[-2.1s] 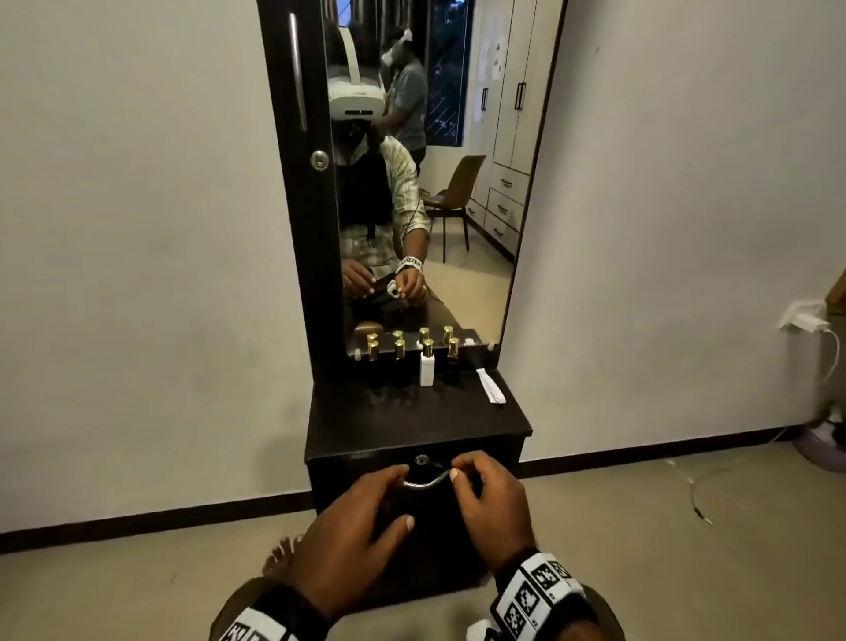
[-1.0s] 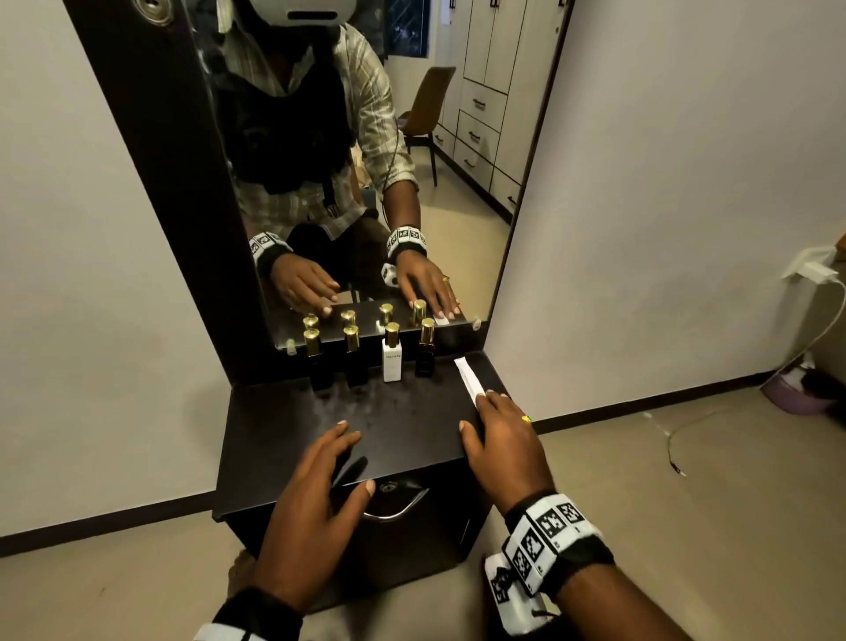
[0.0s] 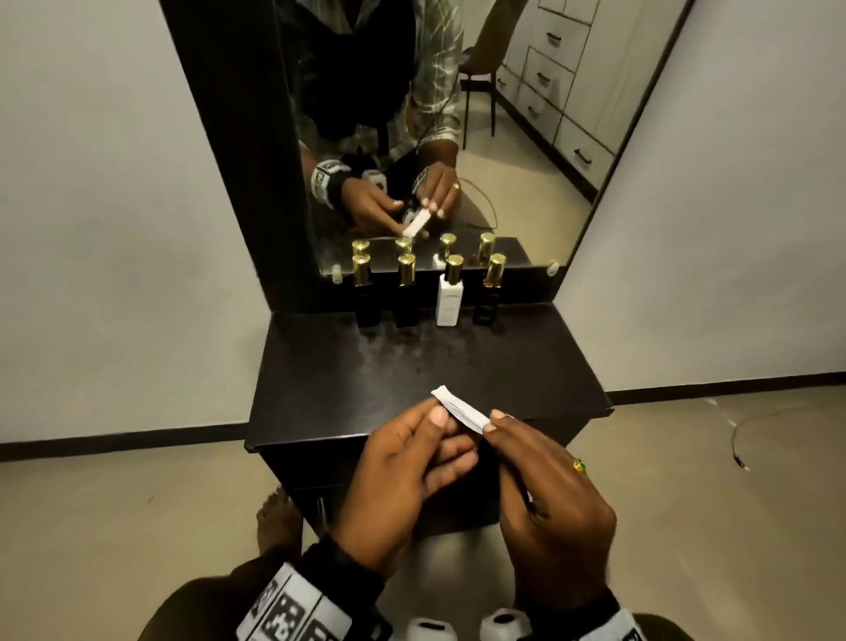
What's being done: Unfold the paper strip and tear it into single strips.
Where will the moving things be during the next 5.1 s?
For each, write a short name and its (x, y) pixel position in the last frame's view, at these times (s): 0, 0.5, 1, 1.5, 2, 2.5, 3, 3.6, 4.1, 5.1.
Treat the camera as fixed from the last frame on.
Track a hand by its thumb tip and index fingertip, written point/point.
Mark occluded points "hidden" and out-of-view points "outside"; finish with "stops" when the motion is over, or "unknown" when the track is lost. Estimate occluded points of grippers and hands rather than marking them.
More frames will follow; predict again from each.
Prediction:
bundle of white paper strips: (461, 410) (437, 439) (440, 469) (449, 488) (447, 484) (453, 485) (445, 489) (450, 490) (442, 494) (487, 524)
left hand: (442, 413)/(466, 398) (406, 412)/(424, 389) (425, 449)/(439, 415) (440, 449)/(454, 418) (434, 448)/(450, 413) (440, 458)/(451, 421) (438, 464)/(448, 424) (444, 465)/(454, 425) (442, 469)/(454, 431) (469, 476)/(490, 458)
right hand: (505, 461)/(491, 432) (453, 479)/(469, 431) (455, 473)/(452, 449) (484, 470)/(469, 458) (472, 500)/(483, 447) (455, 494)/(477, 414) (459, 502)/(470, 438) (457, 498)/(467, 428) (479, 485)/(476, 441) (491, 481)/(492, 475)

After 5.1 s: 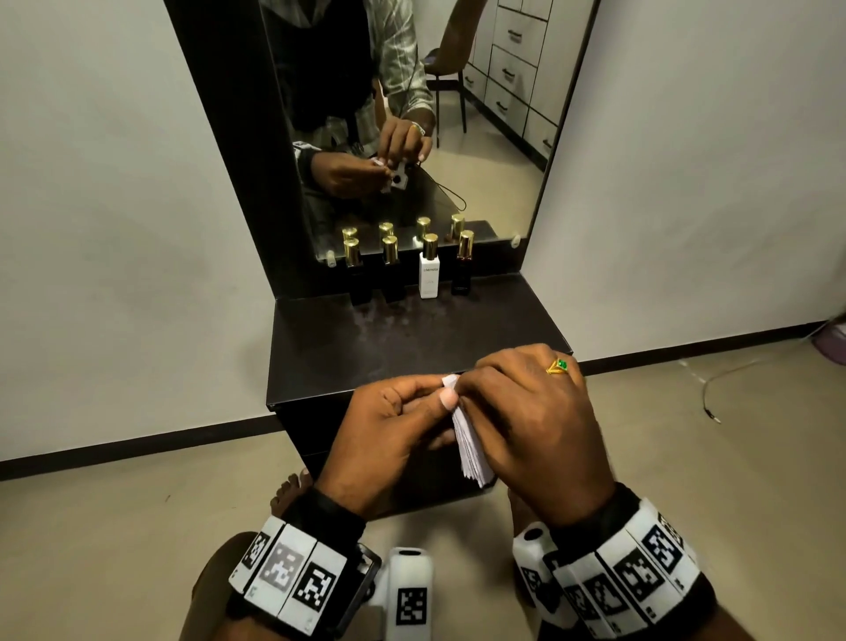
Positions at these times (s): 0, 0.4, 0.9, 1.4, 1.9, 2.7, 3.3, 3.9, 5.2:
bundle of white paper strips: (465, 431) (462, 431) (459, 430) (455, 427) (450, 446) (464, 428) (499, 364) (520, 307) (513, 286)
single white paper strip: hidden hidden hidden hidden (499, 387) (474, 412) (462, 390) (444, 387) (420, 377)
left hand: (449, 396)/(465, 383) (449, 382)/(474, 391) (443, 380)/(467, 379) (432, 375)/(453, 378) (431, 391)/(450, 392) (440, 384)/(457, 377) (427, 368)/(444, 367) (414, 362)/(432, 365) (391, 371)/(406, 372)
right hand: (465, 396)/(466, 393) (461, 394)/(466, 390) (458, 393)/(456, 390) (467, 391)/(464, 393) (469, 389)/(471, 383) (485, 376)/(478, 384) (492, 356)/(495, 356) (531, 310)/(529, 299) (453, 386)/(448, 387)

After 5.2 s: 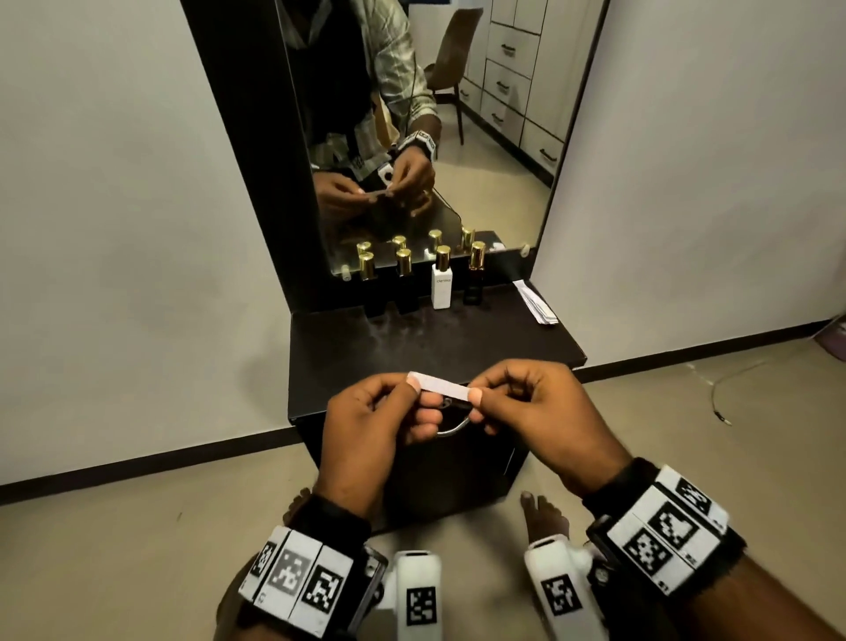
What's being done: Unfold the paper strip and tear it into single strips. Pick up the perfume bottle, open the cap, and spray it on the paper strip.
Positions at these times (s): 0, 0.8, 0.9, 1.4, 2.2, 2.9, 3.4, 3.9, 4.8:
single white paper strip: (443, 387) (424, 373) (413, 365) (403, 375) (440, 399) (416, 413) (411, 432) (437, 424) (462, 470)
amber perfume bottle: (473, 287) (473, 287) (473, 287) (479, 286) (462, 401) (435, 414) (433, 410) (522, 431) (514, 473)
gold perfume cap: (477, 254) (477, 254) (477, 254) (491, 257) (481, 365) (518, 333) (513, 344) stops
left hand: (414, 381)/(428, 383) (412, 397)/(410, 373) (399, 392)/(404, 378) (390, 407)/(409, 397) (454, 435)/(460, 409) (428, 446)/(435, 419) (427, 439)/(436, 418) (436, 453)/(452, 445) (440, 489)/(450, 485)
right hand: (475, 394)/(471, 396) (489, 297)/(487, 273) (491, 280)/(488, 244) (485, 264)/(487, 248) (476, 382)/(472, 343) (511, 345)/(515, 312) (518, 348)/(521, 318) (511, 416)/(509, 397) (479, 456)/(492, 453)

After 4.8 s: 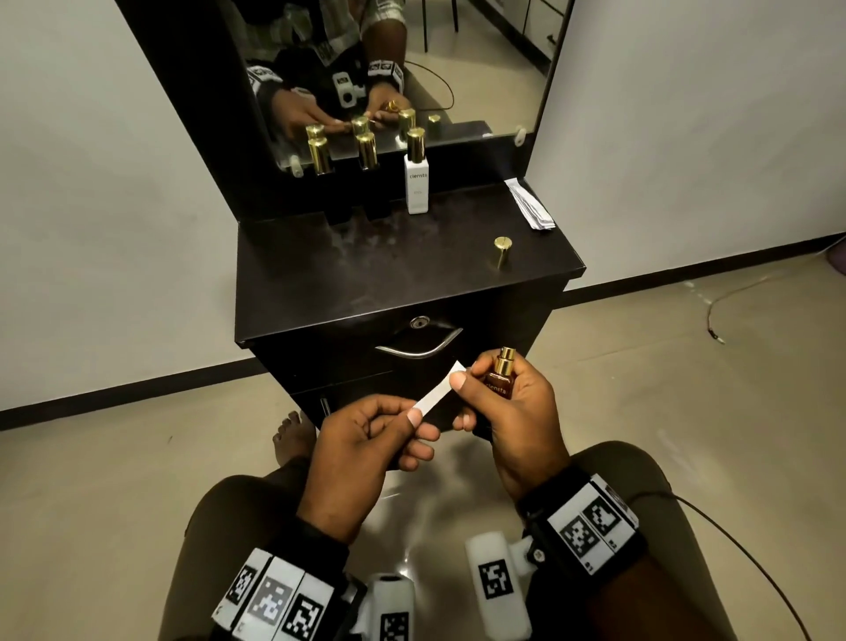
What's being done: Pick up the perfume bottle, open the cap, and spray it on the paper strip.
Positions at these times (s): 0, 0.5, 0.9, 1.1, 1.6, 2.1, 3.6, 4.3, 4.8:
single white paper strip: (438, 393) (423, 385) (411, 380) (408, 378) (413, 383) (411, 389) (393, 372) (393, 393) hidden
amber perfume bottle: (496, 395) (506, 401) (503, 405) (484, 406) (441, 415) (466, 402) (430, 389) (425, 357) (430, 326)
left hand: (412, 413)/(424, 409) (394, 405)/(405, 402) (383, 400)/(393, 397) (385, 399)/(395, 398) (383, 403)/(397, 405) (386, 403)/(399, 407) (373, 401)/(391, 391) (417, 394)/(424, 370) (416, 364)/(443, 351)
right hand: (457, 378)/(471, 374) (484, 368)/(479, 360) (513, 355)/(496, 335) (478, 365)/(481, 342) (421, 411)/(419, 373) (443, 393)/(447, 360) (446, 390)/(439, 354) (456, 325)/(434, 303) (468, 303)/(444, 253)

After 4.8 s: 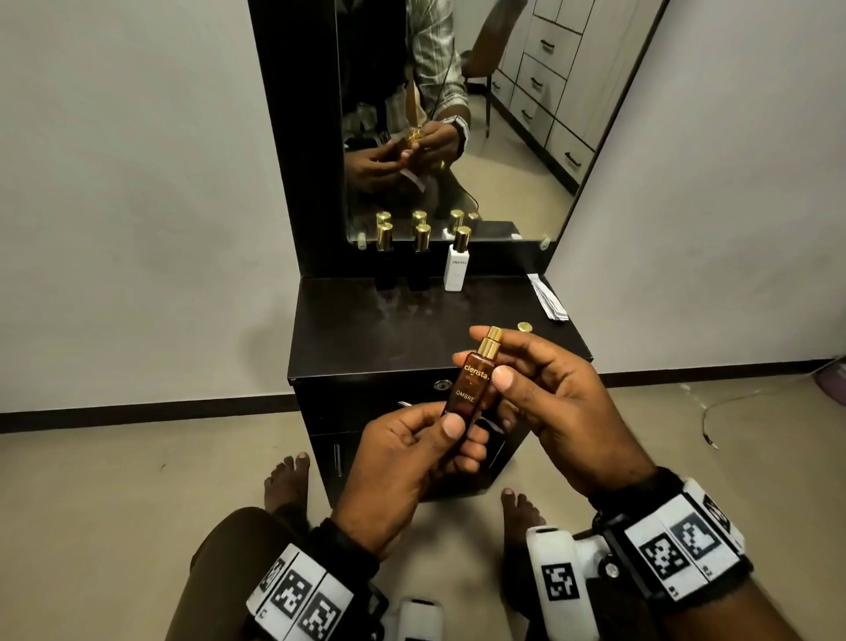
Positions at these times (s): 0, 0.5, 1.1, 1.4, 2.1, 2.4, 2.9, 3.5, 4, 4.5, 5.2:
single white paper strip: hidden hidden hidden hidden (431, 428) (455, 378) (474, 374) (498, 320) (493, 299) stops
amber perfume bottle: (468, 390) (437, 379) (445, 394) (449, 397) (452, 414) (454, 432) (467, 440) (461, 432) stops
gold perfume cap: (525, 328) (523, 330) (492, 322) (474, 341) (458, 379) (463, 406) (479, 415) (470, 412) stops
left hand: (453, 420)/(474, 412) (426, 412)/(439, 395) (435, 428)/(449, 421) (436, 430)/(450, 416) (456, 443)/(460, 412) (459, 455)/(459, 411) (474, 461)/(476, 422) (469, 461)/(472, 424) stops
right hand: (502, 375)/(484, 332) (532, 323)/(532, 301) (499, 325)/(501, 308) (480, 340)/(480, 321) (469, 402)/(466, 353) (487, 401)/(493, 383) (482, 380)/(493, 367) (510, 323)/(507, 318) (492, 331)/(495, 308) (495, 332)/(493, 301) (500, 324)/(496, 294)

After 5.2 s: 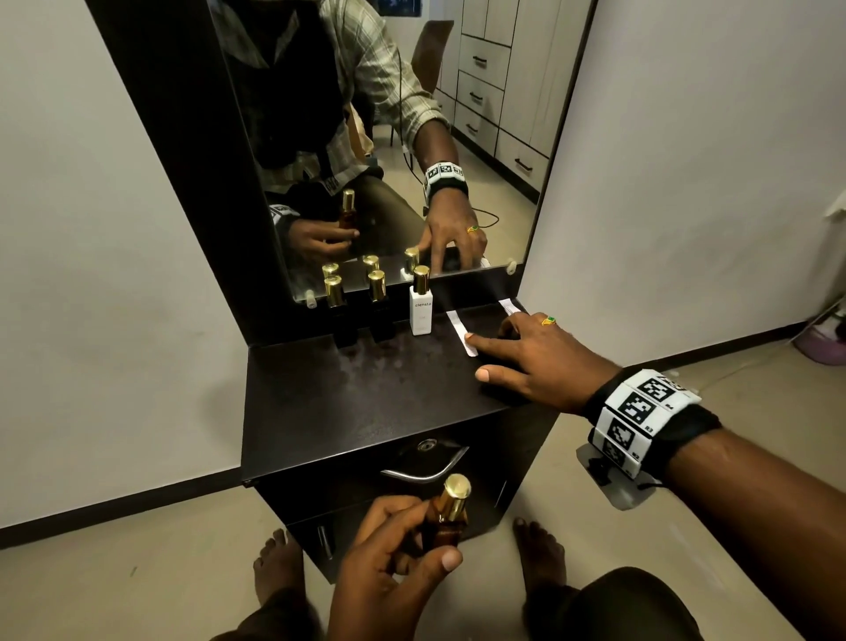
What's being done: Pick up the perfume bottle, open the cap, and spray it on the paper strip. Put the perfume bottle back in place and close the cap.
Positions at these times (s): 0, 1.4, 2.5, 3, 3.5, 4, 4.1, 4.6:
bundle of white paper strips: (510, 308) (510, 308) hidden hidden hidden (527, 322) (537, 321) (530, 316)
amber perfume bottle: (446, 523) (468, 309) (460, 305) stops
gold perfume cap: (455, 493) (475, 275) (463, 271) stops
left hand: (468, 568)/(458, 507) (464, 449)/(458, 419) (485, 511)/(496, 505) (478, 510)/(488, 506) (476, 514)/(487, 510) (469, 502)/(484, 497) (471, 498)/(486, 492) (487, 493)/(504, 491)
right hand: (479, 367)/(470, 332) (472, 304)/(474, 287) (466, 300)/(470, 270) (449, 303)/(471, 300) (456, 308)/(473, 307) (532, 361)/(535, 346) (533, 367)/(541, 351) (528, 352)/(528, 343)

